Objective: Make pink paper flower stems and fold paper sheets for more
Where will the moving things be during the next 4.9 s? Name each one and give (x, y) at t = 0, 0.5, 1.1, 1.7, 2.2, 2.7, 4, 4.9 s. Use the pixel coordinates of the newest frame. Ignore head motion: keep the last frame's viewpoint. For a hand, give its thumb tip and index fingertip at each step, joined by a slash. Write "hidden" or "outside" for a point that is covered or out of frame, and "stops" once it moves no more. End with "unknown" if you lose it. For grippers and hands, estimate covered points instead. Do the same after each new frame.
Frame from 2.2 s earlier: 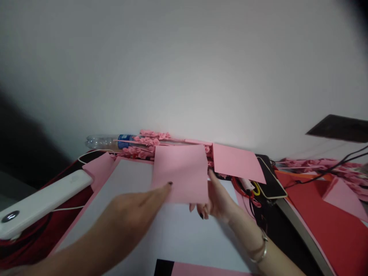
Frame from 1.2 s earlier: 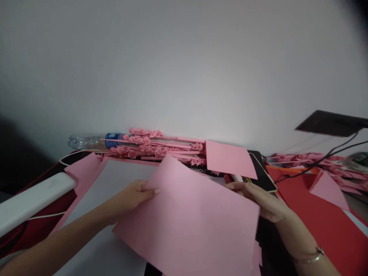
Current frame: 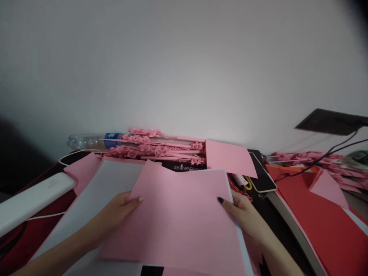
pink paper sheet: (175, 219) (237, 198) (207, 169) (199, 170) (199, 171) (200, 170) (182, 225) (146, 226)
white paper sheet: (240, 238) (324, 248) hidden hidden hidden hidden hidden (170, 233)
left hand: (150, 197)/(149, 208) (148, 191)/(147, 198) (166, 172)/(164, 164) (161, 168)/(160, 162) (163, 156)/(164, 154) (164, 163)/(164, 160) (169, 206)/(171, 208) (163, 189)/(173, 194)
right hand: (219, 198)/(211, 196) (276, 186)/(273, 185) (249, 183)/(246, 177) (237, 177)/(235, 172) (261, 166)/(260, 163) (242, 168)/(238, 161) (220, 202)/(210, 184) (178, 206)/(170, 182)

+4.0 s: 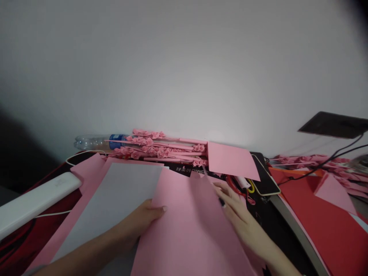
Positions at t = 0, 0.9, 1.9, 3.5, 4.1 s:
pink paper sheet: (184, 226) (148, 227) hidden hidden (250, 181)
white paper sheet: hidden (173, 234) (183, 206) (190, 191) (222, 196)
left hand: (172, 206)/(173, 209) (166, 190)/(175, 195) (174, 191)/(178, 203) (189, 186)/(189, 188) (210, 197)/(212, 199)
right hand: (222, 204)/(212, 186) (181, 207)/(173, 183) (197, 187)/(192, 173) (197, 176)/(189, 148) (219, 201)/(216, 194)

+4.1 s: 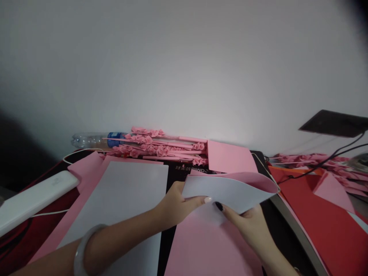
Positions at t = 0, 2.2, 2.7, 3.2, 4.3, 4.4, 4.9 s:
white paper sheet: (221, 195) (220, 191) (198, 219) (207, 221) (186, 204) (187, 203) (192, 207)
right hand: (219, 201)/(216, 193) (229, 172)/(229, 169) (208, 193)/(203, 181) (203, 200)/(192, 190) (186, 204)/(185, 183) (185, 201)/(185, 180) (208, 198)/(206, 181)

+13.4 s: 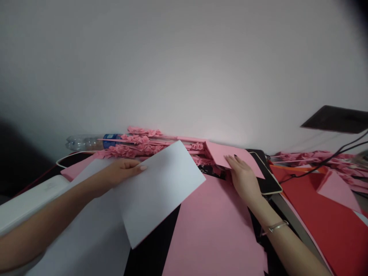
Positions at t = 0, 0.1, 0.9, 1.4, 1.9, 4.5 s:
white paper sheet: (161, 190) (159, 192) (184, 219) (165, 204) (161, 206) (200, 195)
folded pink paper: (233, 159) (225, 155) (233, 159) stops
stack of pink paper sheets: (213, 230) (213, 230) (213, 230) (213, 230) (208, 234) (191, 241)
stack of white paper sheets: (92, 230) (92, 230) (92, 230) (92, 230) (92, 230) (83, 215)
left hand: (149, 170)/(147, 177) (147, 169)/(146, 177) (175, 196)/(161, 199) (159, 179)/(155, 189) (155, 182)/(151, 189) (129, 201)/(139, 174)
right hand: (234, 167)/(224, 156) (242, 168)/(234, 154) (234, 175)/(232, 164) (257, 232)/(266, 229) (242, 232)/(245, 241) (220, 172)/(219, 176)

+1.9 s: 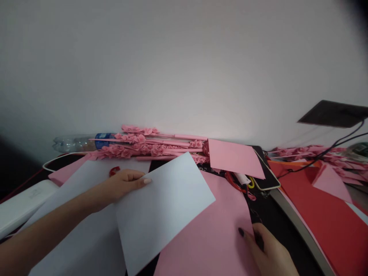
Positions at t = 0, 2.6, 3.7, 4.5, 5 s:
white paper sheet: (161, 209) (201, 195) (199, 195) (192, 215) (195, 212)
stack of pink paper sheets: (210, 234) (194, 244) stops
stack of white paper sheets: (83, 226) (75, 224) (84, 224) (89, 203) (89, 203)
left hand: (154, 184)/(150, 191) (127, 205)/(135, 175) (141, 188)/(135, 198) (179, 180)/(178, 188) (175, 185)/(173, 193)
right hand: (243, 229)/(247, 238) (221, 170)/(220, 174) (221, 174)/(219, 175) (206, 187)/(204, 187) (210, 186)/(206, 187)

